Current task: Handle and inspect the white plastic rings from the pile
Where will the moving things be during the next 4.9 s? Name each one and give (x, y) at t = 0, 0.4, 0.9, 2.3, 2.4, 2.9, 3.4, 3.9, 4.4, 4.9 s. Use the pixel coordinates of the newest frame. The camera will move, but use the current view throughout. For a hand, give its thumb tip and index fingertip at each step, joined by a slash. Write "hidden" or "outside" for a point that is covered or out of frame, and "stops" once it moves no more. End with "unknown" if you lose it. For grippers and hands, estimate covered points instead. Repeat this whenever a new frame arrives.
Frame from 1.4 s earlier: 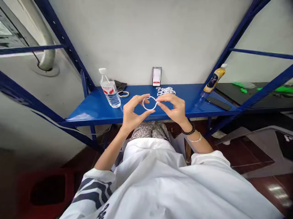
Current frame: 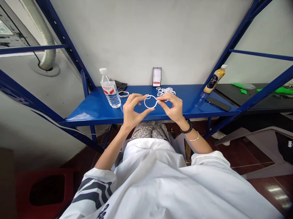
white plastic ring: (150, 102) (151, 101) (164, 98) hidden hidden hidden hidden hidden hidden hidden
white plastic ring: (147, 96) (147, 96) (147, 96) (149, 99) (151, 101) (152, 103) (151, 101) stops
left hand: (155, 109)/(148, 98) (154, 106)/(149, 96) (143, 100)/(143, 99) (149, 100)/(149, 105) (150, 101)/(150, 107) (149, 101)/(150, 103) (154, 108)/(150, 93) (154, 108)/(150, 94) stops
right hand: (158, 101)/(156, 101) (159, 100)/(157, 101) (165, 98)/(164, 96) (155, 103)/(150, 100) (158, 100)/(154, 92) (156, 102)/(154, 96) (156, 101)/(156, 97) (156, 102)/(157, 98) (155, 101)/(155, 96) (156, 101)/(155, 98)

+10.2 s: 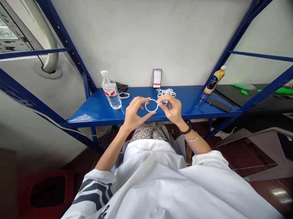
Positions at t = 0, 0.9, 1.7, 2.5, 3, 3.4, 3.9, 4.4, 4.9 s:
left hand: (156, 111)/(152, 99) (156, 110)/(155, 98) (151, 103)/(151, 93) (151, 106)/(155, 96) (152, 106)/(155, 96) (153, 108)/(158, 101) (155, 109)/(151, 94) (155, 109)/(151, 94) (155, 110)/(150, 98)
right hand: (159, 104)/(158, 104) (157, 102)/(157, 100) (157, 101)/(153, 93) (158, 101)/(153, 95) (158, 101)/(153, 97) (158, 102)/(156, 99) (159, 100)/(159, 98) (155, 103)/(154, 100) (155, 103)/(153, 101)

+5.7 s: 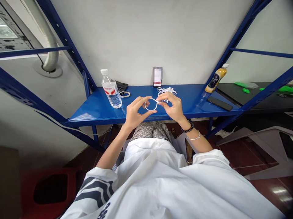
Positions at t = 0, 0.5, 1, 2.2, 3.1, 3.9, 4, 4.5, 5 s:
white plastic ring: (151, 105) (151, 105) (152, 103) (158, 105) (153, 103) stops
left hand: (157, 112)/(153, 98) (158, 112)/(153, 98) (158, 112)/(153, 96) (160, 109)/(161, 111) (152, 104)/(155, 101) (154, 107)/(151, 93) (154, 107)/(150, 93) (156, 108)/(151, 95) (156, 109)/(151, 95)
right hand: (157, 102)/(156, 103) (157, 102)/(157, 103) (159, 101)/(159, 102) (160, 97)/(154, 94) (159, 99)/(160, 98) stops

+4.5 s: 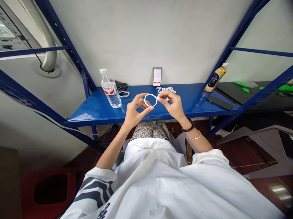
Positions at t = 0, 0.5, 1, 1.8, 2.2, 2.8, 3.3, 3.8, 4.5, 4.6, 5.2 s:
left hand: (155, 108)/(150, 95) (155, 109)/(151, 95) (155, 109)/(151, 93) (151, 106)/(151, 100) (157, 108)/(155, 108) (153, 106)/(152, 92) (150, 106)/(154, 94) (149, 106)/(155, 95) (150, 105)/(154, 95) stops
right hand: (157, 99)/(157, 99) (159, 98)/(159, 100) (160, 99)/(159, 100) (160, 99)/(159, 99) (160, 97)/(157, 96) (159, 99)/(153, 91) (158, 100)/(152, 96) (159, 101)/(151, 97) (157, 101)/(151, 95) stops

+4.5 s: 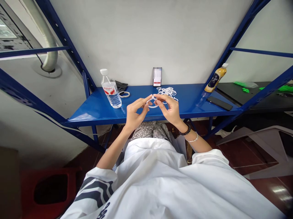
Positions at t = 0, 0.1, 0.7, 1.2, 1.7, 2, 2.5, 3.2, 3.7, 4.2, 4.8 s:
left hand: (150, 105)/(155, 95) (150, 105)/(154, 95) (150, 105)/(153, 97) (150, 105)/(150, 100) (151, 105)/(149, 96) (151, 104)/(149, 99) (149, 104)/(150, 102) (149, 106)/(151, 104) (149, 106)/(150, 106) (149, 107)/(152, 106) (150, 106)/(152, 99)
right hand: (157, 101)/(151, 96) (157, 101)/(152, 94) (159, 102)/(151, 94) (159, 101)/(155, 93) (156, 104)/(154, 95) (155, 105)/(150, 97) (154, 107)/(151, 92) (154, 108)/(160, 103) (153, 109)/(164, 109) (154, 110)/(169, 112) (155, 111)/(160, 106)

